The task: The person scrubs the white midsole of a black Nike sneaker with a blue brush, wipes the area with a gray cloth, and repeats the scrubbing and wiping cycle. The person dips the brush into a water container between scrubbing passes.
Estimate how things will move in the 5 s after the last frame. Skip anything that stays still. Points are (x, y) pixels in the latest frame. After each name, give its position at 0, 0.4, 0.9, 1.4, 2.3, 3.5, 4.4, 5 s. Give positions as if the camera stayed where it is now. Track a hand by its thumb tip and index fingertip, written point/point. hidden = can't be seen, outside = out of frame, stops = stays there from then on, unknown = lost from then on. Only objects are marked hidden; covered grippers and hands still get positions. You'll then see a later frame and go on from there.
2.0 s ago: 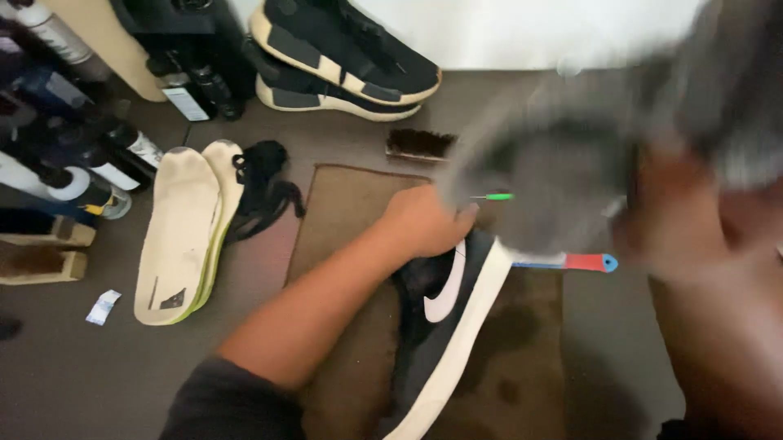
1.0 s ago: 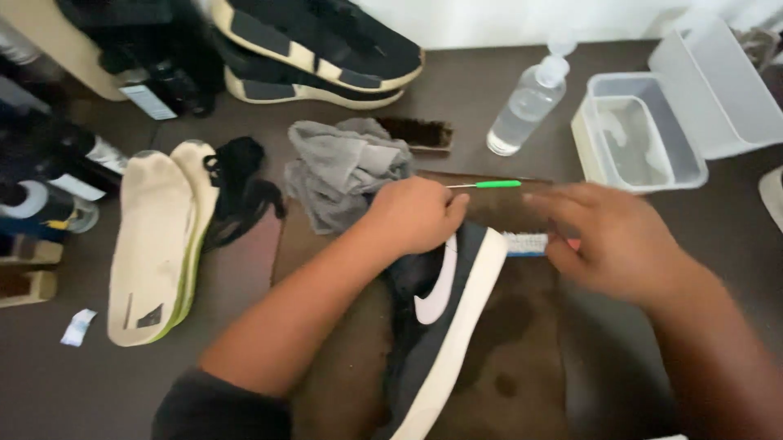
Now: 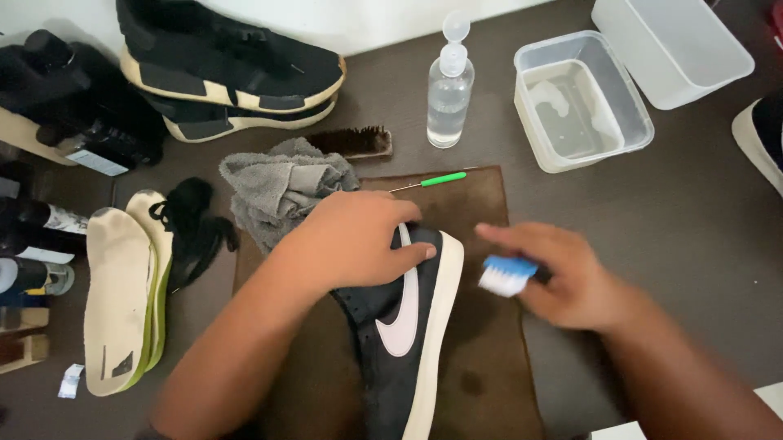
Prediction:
blue and red scrub brush: (516, 274) (498, 296) (496, 304) (481, 308) (460, 252) (450, 291) (457, 267) (459, 236)
left hand: (425, 247)/(415, 221) (441, 253)/(431, 215) (435, 245)/(427, 240) (435, 246)/(430, 240) (437, 314)/(419, 255) (438, 334)/(398, 266) stops
right hand: (515, 278)/(492, 231) (505, 284)/(464, 258) (512, 300)/(466, 267) (499, 312)/(455, 264) (440, 238)/(466, 227) (443, 234)/(461, 243) (457, 217)/(468, 226) (460, 206)/(472, 216)

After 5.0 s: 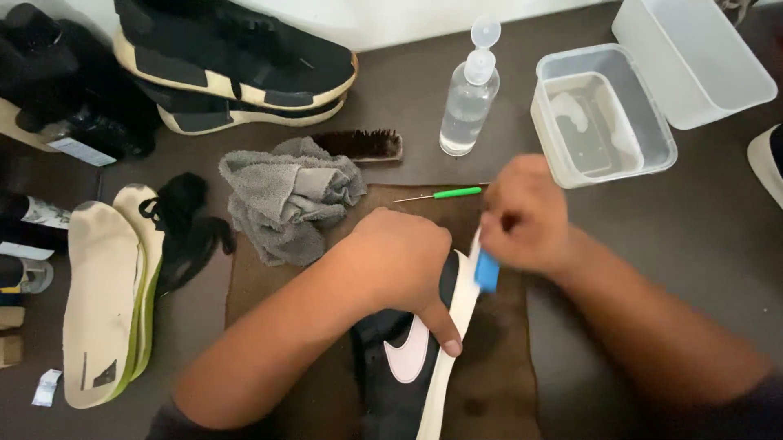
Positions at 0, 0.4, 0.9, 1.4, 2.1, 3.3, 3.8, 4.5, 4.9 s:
blue and red scrub brush: (488, 260) (472, 337) (483, 282) (486, 255) (469, 341) (479, 242) (475, 261) (462, 324) (483, 253)
right hand: (484, 224)/(496, 235) (474, 268)/(492, 276) (482, 245)/(482, 248) (485, 228)/(493, 241) (474, 257)/(477, 268) (474, 212)/(487, 227) (468, 221)/(487, 232) (462, 246)/(483, 260) (472, 221)/(495, 230)

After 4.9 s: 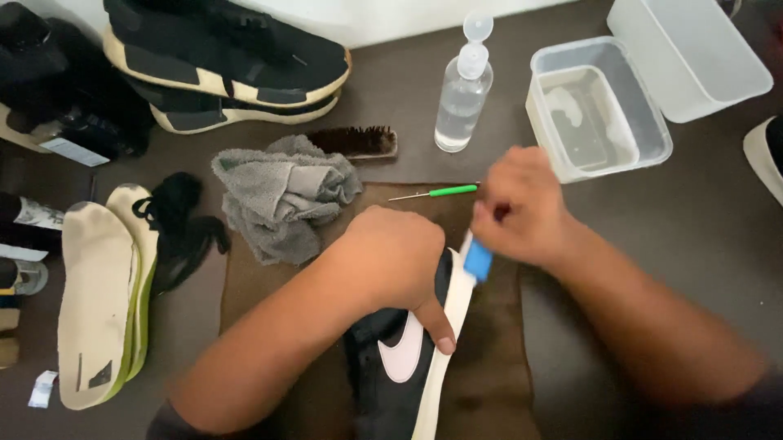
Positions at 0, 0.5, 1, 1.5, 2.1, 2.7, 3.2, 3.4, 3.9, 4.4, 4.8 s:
blue and red scrub brush: (480, 251) (476, 263) (474, 275) (471, 322) (476, 260) (476, 250) (478, 251) (472, 311) (461, 340) (465, 315) (471, 301)
right hand: (468, 218)/(492, 228) (462, 223)/(490, 230) (454, 229)/(483, 237) (445, 257)/(481, 260) (455, 230)/(484, 235) (457, 220)/(483, 230) (462, 218)/(489, 226) (451, 252)/(486, 254) (447, 269)/(481, 269) (446, 270)/(476, 277) (461, 249)/(491, 253)

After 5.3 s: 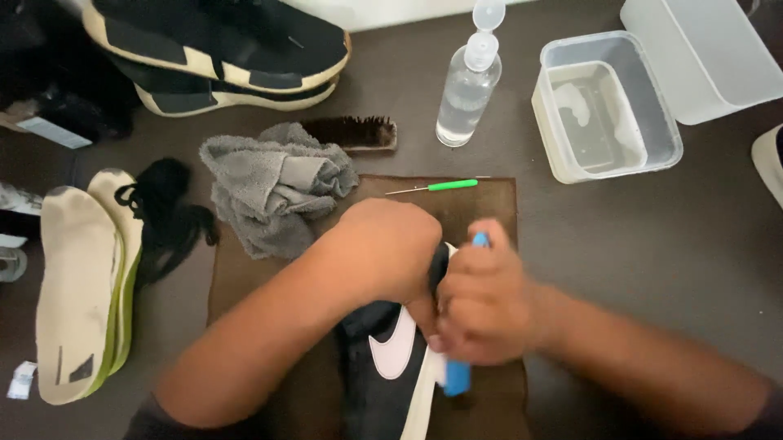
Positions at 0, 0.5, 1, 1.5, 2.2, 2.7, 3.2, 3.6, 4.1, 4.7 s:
black Nike sneaker with white midsole: (391, 358) (396, 364) (375, 373) (369, 365) (365, 360) (369, 354) (374, 356) stops
blue and red scrub brush: (458, 365) (496, 298) (532, 249) (507, 217) (460, 251) stops
gray cloth: (275, 185) (275, 185) (275, 185) (275, 185) (275, 185) (201, 183) (362, 223) (456, 247) (427, 246) (425, 327)
left hand: (444, 352)/(400, 279) (445, 359)/(407, 270) (426, 351)/(423, 237) (407, 272)/(402, 234) (385, 263)/(377, 247) (391, 257)/(389, 249) (393, 245)/(368, 254) (394, 235)/(376, 260) (394, 244)/(382, 244) (404, 227)/(389, 233)
right hand: (445, 291)/(485, 295) (493, 246)/(515, 255) (555, 257)/(548, 254) (527, 236)/(515, 218) (295, 240)/(271, 172) (194, 225)/(103, 124) unknown

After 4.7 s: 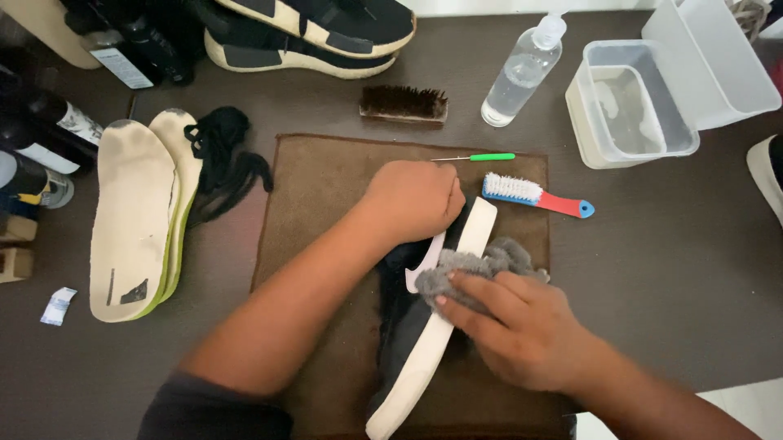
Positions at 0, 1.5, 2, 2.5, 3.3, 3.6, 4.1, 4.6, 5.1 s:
black Nike sneaker with white midsole: (421, 306) (418, 305) (423, 304) (425, 299) (436, 312) (456, 320) (455, 301) (434, 295) (430, 293)
blue and red scrub brush: (537, 198) (537, 198) hidden hidden (539, 200) (540, 207) (580, 182) (656, 161) (702, 126)
gray cloth: (475, 271) (463, 306) (562, 149) (299, 123) (321, 130) stops
left hand: (456, 185)/(436, 194) (453, 187)/(434, 198) (453, 184)/(432, 202) (446, 182)/(424, 205) (475, 186)/(440, 211) (500, 197)/(465, 208) (516, 246)/(476, 214) (493, 238)/(468, 205) (483, 236)/(468, 206)
right hand: (476, 316)/(441, 302) (489, 366)/(448, 362) (639, 163)/(621, 105) (320, 121)/(258, 85) (556, 225)/(556, 191) (557, 214)/(550, 195) (584, 201)/(581, 181) (666, 191)/(673, 174) (712, 162)/(717, 141)

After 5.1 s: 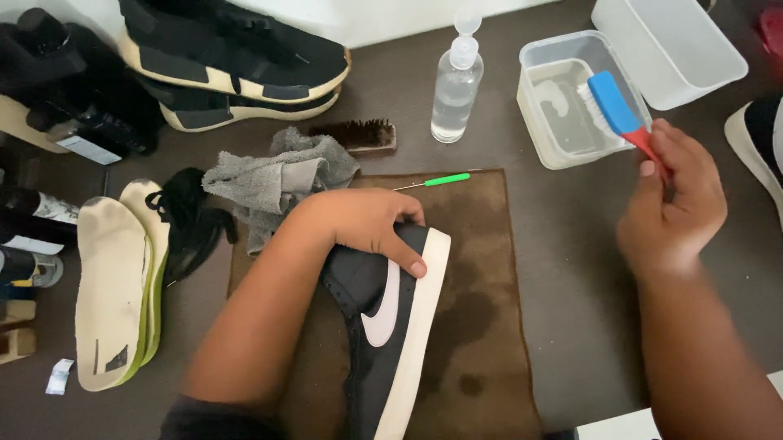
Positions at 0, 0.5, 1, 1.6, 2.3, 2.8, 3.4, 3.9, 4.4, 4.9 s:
black Nike sneaker with white midsole: (382, 332) (383, 329) (386, 320) (384, 305) (384, 310) stops
blue and red scrub brush: (631, 128) (606, 126) (615, 137) (623, 137) (617, 135) (615, 132) (614, 132) (609, 131) (601, 123) (602, 119)
left hand: (421, 272)/(419, 235) (413, 246)/(419, 232) (419, 251)/(421, 230) (419, 249)/(422, 228) (418, 249)/(422, 227) stops
right hand: (655, 160)/(656, 138) (632, 159)/(615, 139) (632, 157)/(639, 139) (627, 168)/(651, 132) (625, 166)/(649, 133) (629, 167)/(654, 136) (647, 165)/(655, 146) (637, 159)/(638, 148) (629, 157)/(632, 140) (623, 159)/(628, 145)

